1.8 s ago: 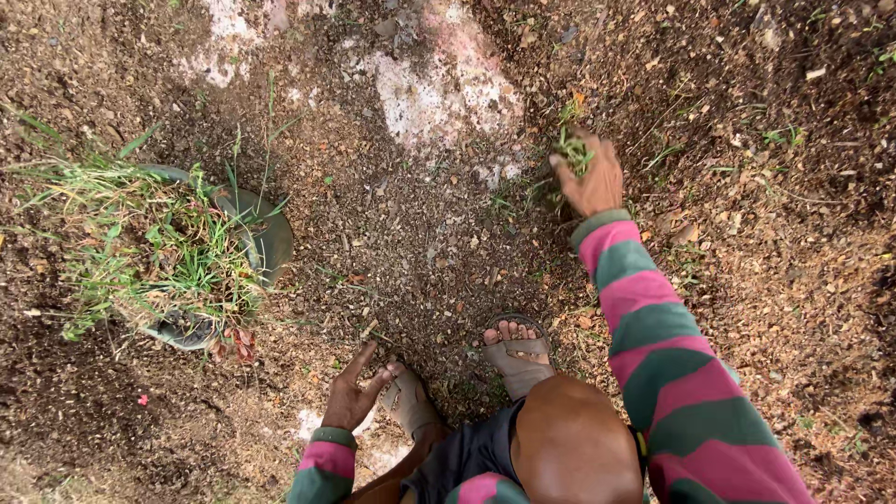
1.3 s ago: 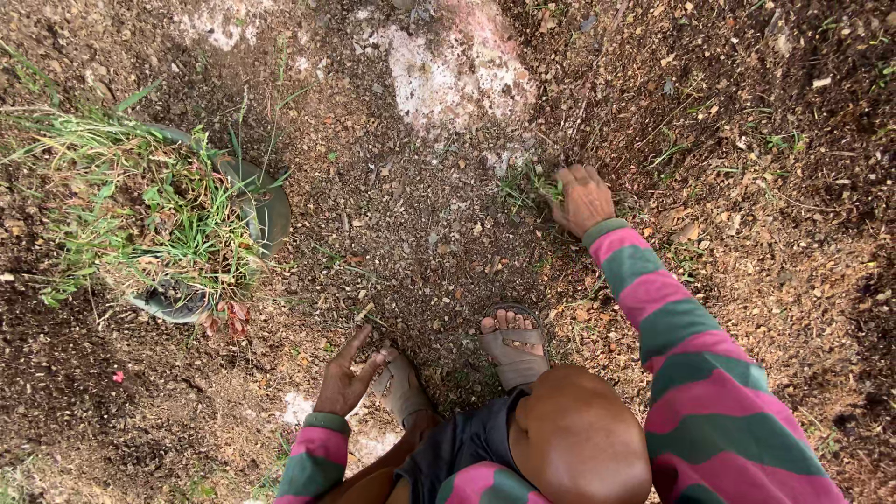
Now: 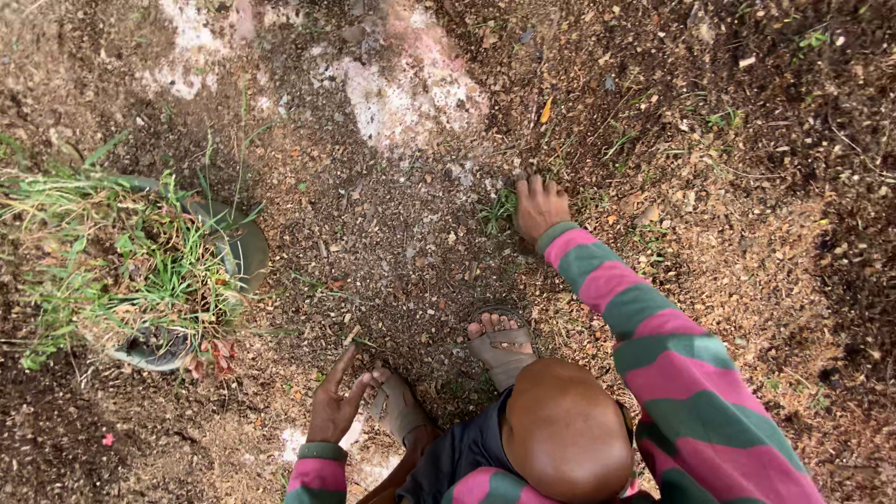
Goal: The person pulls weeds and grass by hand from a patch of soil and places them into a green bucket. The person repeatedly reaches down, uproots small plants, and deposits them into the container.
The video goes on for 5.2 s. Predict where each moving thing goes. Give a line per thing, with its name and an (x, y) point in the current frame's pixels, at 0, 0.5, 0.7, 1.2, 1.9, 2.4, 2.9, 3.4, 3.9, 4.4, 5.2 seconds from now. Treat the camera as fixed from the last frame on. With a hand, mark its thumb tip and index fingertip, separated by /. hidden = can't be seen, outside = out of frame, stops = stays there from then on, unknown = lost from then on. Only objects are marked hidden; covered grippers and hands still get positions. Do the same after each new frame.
handful of green weeds: (506, 245) (502, 243) (588, 186) (669, 152) (655, 119) (692, 119) (671, 164) (606, 88) (608, 130) (635, 136) (612, 88)
right hand: (522, 206)/(529, 181) (517, 249)/(521, 234) (600, 204)/(608, 189) (650, 180)/(685, 164) (623, 150)/(667, 116) (659, 149)/(690, 110) (648, 189)/(672, 170) (586, 116)/(620, 82) (604, 142)/(617, 115) (619, 145)/(633, 150) (600, 111)/(624, 110)

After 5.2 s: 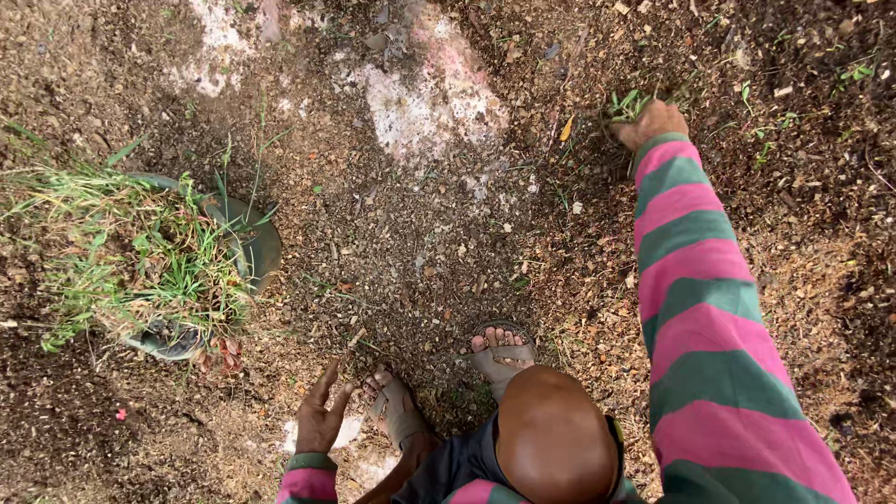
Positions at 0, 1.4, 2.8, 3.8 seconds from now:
handful of green weeds: (627, 108) (661, 367) (33, 300) hidden
left hand: (352, 388)/(339, 361) (370, 374)/(361, 343) (218, 413)/(168, 402) (146, 314)/(88, 324)
right hand: (613, 131)/(638, 130) (634, 372)/(672, 340) (23, 358)/(5, 294) (470, 249)/(457, 186)

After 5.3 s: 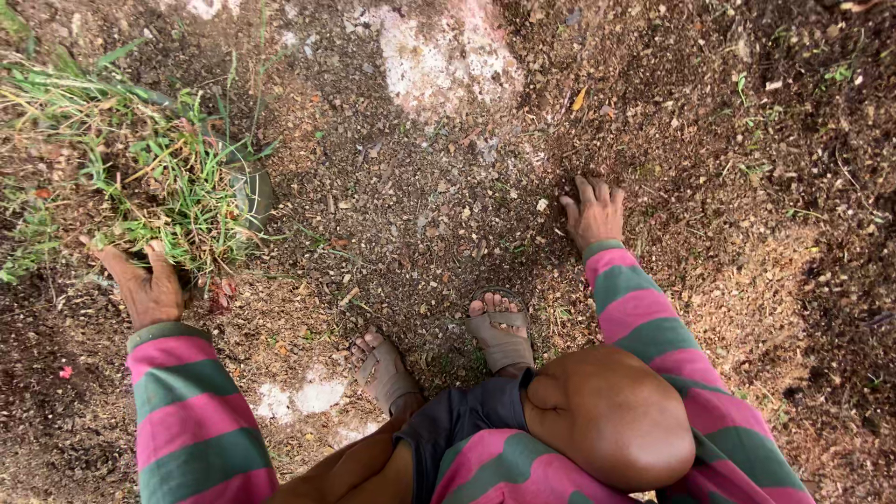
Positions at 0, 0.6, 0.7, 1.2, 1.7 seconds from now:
left hand: (154, 243)/(95, 242) (108, 282)/(64, 294) (114, 281)/(69, 294) (135, 274)/(87, 294) (147, 280)/(100, 298)
right hand: (559, 201)/(584, 174) (534, 219)/(553, 182) (530, 221)/(553, 190) (549, 251)/(559, 246) (593, 172)/(612, 165)

